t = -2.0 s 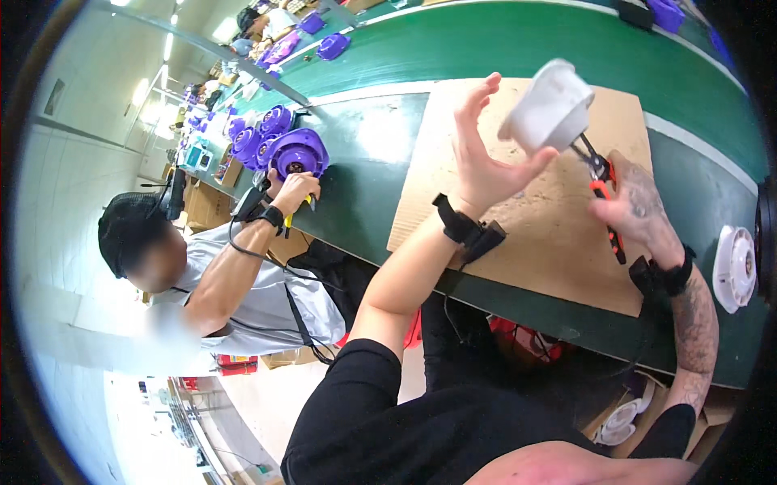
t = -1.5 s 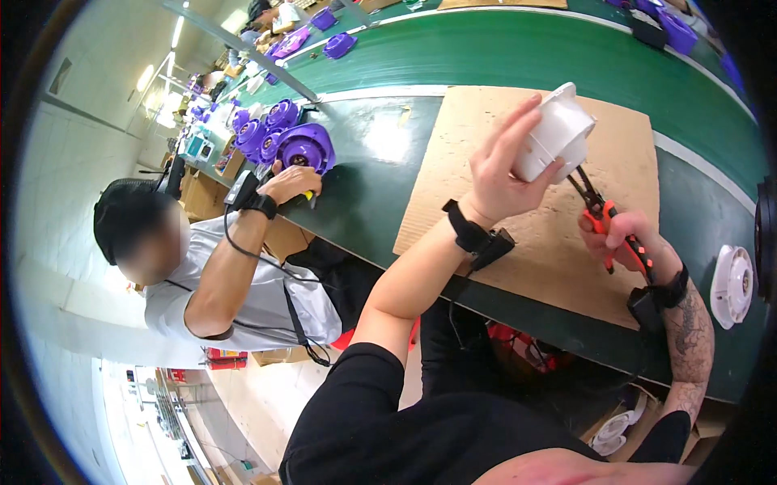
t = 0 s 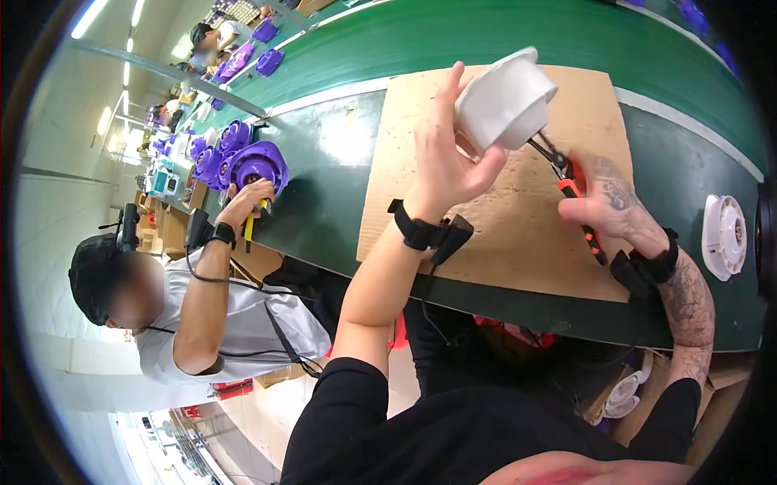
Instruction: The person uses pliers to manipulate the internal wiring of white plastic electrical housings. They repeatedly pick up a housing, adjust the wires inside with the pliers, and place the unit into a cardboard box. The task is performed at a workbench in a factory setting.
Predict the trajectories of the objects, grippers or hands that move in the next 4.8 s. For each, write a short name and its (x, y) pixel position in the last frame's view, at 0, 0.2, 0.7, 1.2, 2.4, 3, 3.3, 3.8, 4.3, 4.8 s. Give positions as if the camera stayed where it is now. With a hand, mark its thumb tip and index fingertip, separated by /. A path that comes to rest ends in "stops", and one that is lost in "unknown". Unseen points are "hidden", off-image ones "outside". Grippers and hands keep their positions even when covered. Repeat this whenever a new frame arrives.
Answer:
white plastic electrical housing: (505, 103) (496, 107) (518, 90) (490, 102) (428, 110) (406, 116) (500, 108) (524, 140) stops
orange and black pliers: (571, 187) (562, 193) (575, 182) (571, 196) (629, 158) (607, 162) (622, 123) (613, 120) (601, 121) (605, 124)
left hand: (505, 137)/(473, 77) (515, 142)/(463, 95) (507, 136)/(444, 82) (496, 138)/(439, 101) (431, 106)/(462, 89) (435, 112)/(465, 103) (453, 99)/(470, 93) (359, 88)/(433, 59) (442, 134)/(443, 113) (446, 134)/(446, 125)
right hand: (572, 205)/(574, 183) (566, 210)/(577, 178) (568, 206)/(578, 180) (572, 221)/(555, 208) (622, 189)/(600, 165) (600, 192)/(590, 170) (612, 116)/(606, 123) (609, 109)/(610, 111) (588, 115)/(591, 121) (594, 122)/(594, 116)

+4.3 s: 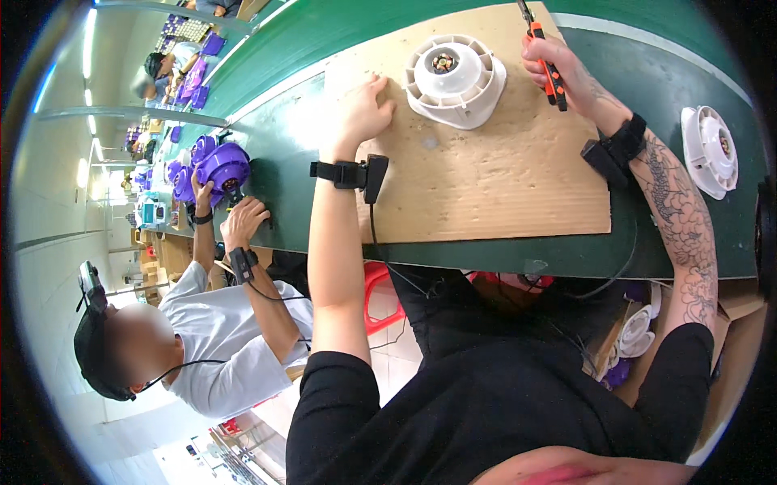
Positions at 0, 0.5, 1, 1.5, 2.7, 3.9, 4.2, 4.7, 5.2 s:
white plastic electrical housing: (454, 80) (454, 80) (454, 80) (454, 80) (413, 67) (437, 66) (432, 67) (436, 63) (409, 58)
orange and black pliers: (541, 51) (549, 53) (588, 70) (599, 70) (507, 92) (512, 106) (510, 106) (509, 104) (495, 114)
left hand: (386, 100)/(384, 79) (387, 100)/(386, 91) outside (468, 146)/(407, 85) (375, 62)/(373, 47) (426, 71)/(400, 48) (418, 71)/(393, 51) (436, 71)/(400, 46) (418, 73)/(371, 52)
right hand: (526, 48)/(531, 53) (536, 54)/(537, 48) (584, 62)/(578, 64) (598, 58)/(587, 65) (517, 113)/(506, 52) (532, 139)/(532, 92) (531, 144)/(531, 95) (530, 142)/(528, 91) (514, 142)/(513, 98)

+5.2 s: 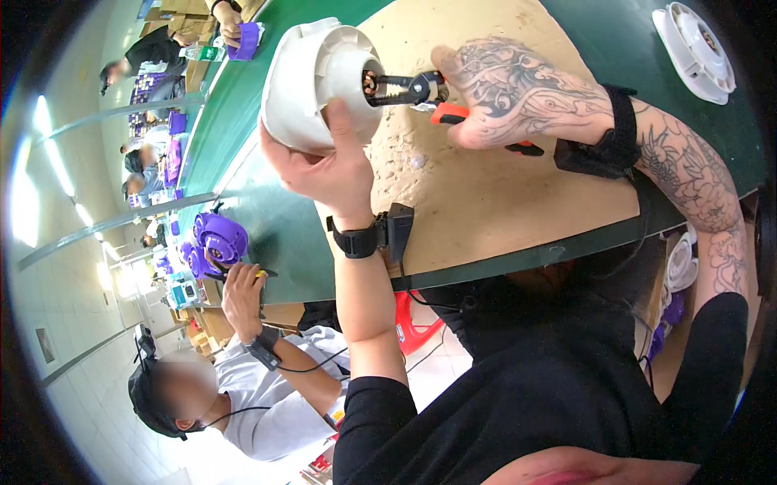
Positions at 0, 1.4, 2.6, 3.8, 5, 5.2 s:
white plastic electrical housing: (321, 85) (367, 89) (353, 100) (337, 97) (323, 94) (315, 89)
orange and black pliers: (447, 99) (460, 77) (449, 101) (455, 108) (455, 103) (461, 106)
left hand: (340, 95)/(287, 93) (323, 92)/(315, 77) (363, 102)/(315, 94) (357, 101)/(281, 92) (356, 101)/(288, 93) (341, 105)/(279, 103)
right hand: (479, 122)/(460, 72) (470, 119)/(462, 81) (484, 132)/(472, 92) (475, 134)/(469, 83) (463, 120)/(464, 76) (462, 135)/(458, 133)

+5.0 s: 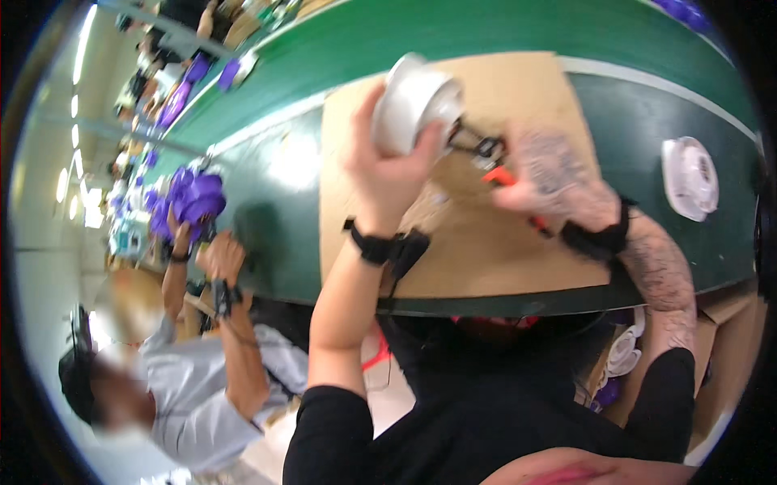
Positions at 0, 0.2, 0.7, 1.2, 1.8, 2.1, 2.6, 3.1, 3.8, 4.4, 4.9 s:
white plastic electrical housing: (415, 105) (421, 99) (423, 109) (431, 102) (343, 97) (428, 128) (428, 127) (423, 128) (444, 133) (450, 131) (440, 132)
orange and black pliers: (501, 164) (517, 169) (508, 173) (511, 172) (500, 172) (510, 153) (541, 119) (543, 94) (525, 117) (497, 127) (498, 133)
left hand: (434, 125)/(381, 86) (427, 123)/(381, 91) (438, 124)/(385, 86) (450, 122)/(397, 83) (302, 93)/(297, 85) (389, 96)/(390, 91) (390, 94)/(397, 91) (384, 94)/(395, 93) (419, 93)/(425, 93) (421, 93)/(424, 90) (420, 94)/(413, 90)
right hand: (505, 180)/(516, 145) (512, 192)/(502, 189) (505, 204)/(510, 185) (510, 199)/(516, 165) (502, 197)/(505, 156) (512, 180)/(517, 128) (530, 141)/(528, 120) (522, 110)/(530, 99) (566, 117)/(531, 65) (555, 157)/(515, 87) (557, 166)/(516, 100)

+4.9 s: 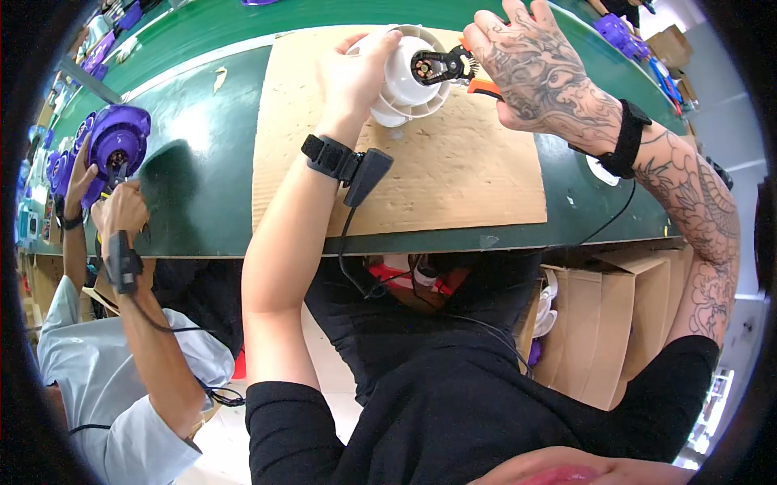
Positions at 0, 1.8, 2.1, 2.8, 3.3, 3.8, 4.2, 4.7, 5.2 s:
white plastic electrical housing: (401, 75) (387, 37) (400, 41) (407, 36) (410, 34) (394, 46) (409, 30) (384, 31) (409, 9)
orange and black pliers: (474, 69) (466, 88) (476, 92) (476, 88) (473, 113) (455, 104) (461, 102) (447, 113) (465, 83)
left hand: (397, 36)/(382, 37) (393, 30)/(357, 8) (404, 37)/(368, 14) (434, 55)/(381, 8) (420, 54)/(375, 14) (406, 50)/(375, 16) (413, 47)/(369, 3) (390, 37)/(347, 7) (410, 46)/outside
right hand: (517, 102)/(498, 46) (475, 107)/(457, 110) (485, 117)/(473, 95) (489, 116)/(494, 73) (497, 126)/(461, 124) (466, 130)/(461, 113) (462, 124)/(459, 118) (461, 120)/(438, 131) (464, 115)/(470, 90)

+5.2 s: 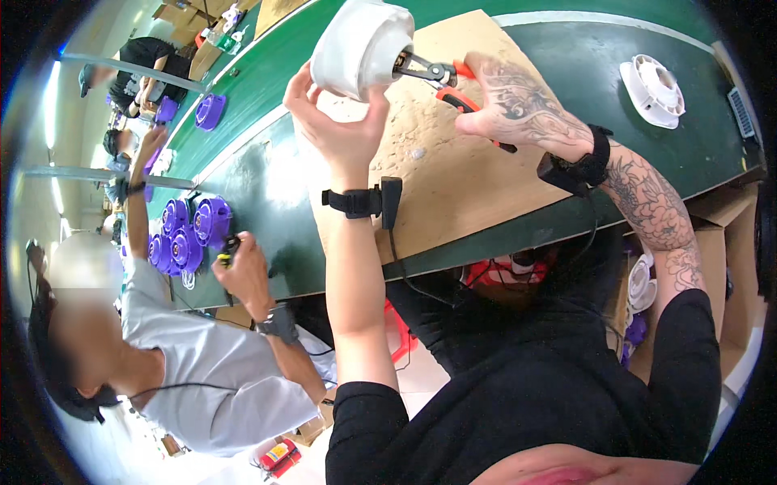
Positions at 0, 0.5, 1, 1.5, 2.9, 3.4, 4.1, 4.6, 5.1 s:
white plastic electrical housing: (362, 48) (347, 62) (344, 63) (341, 60) (355, 59) (372, 63) stops
orange and black pliers: (459, 85) (446, 115) (453, 117) (444, 118) (458, 94) (468, 104) (463, 107) (463, 101) (461, 115)
left hand: (384, 80)/(308, 64) (351, 86)/(286, 81) (353, 84)/(300, 80) (344, 84)/(301, 80) (375, 77)/(326, 69) (389, 72)/(329, 64) (369, 79)/(335, 74) (379, 76)/(332, 78) (389, 77)/(332, 69)
right hand: (468, 119)/(470, 87) (455, 141)/(443, 138) (480, 132)/(460, 140) (468, 140)/(441, 143) (471, 128)/(474, 90) (479, 133)/(481, 89) (471, 137)/(472, 118) (475, 134)/(481, 96) (462, 147)/(473, 134)

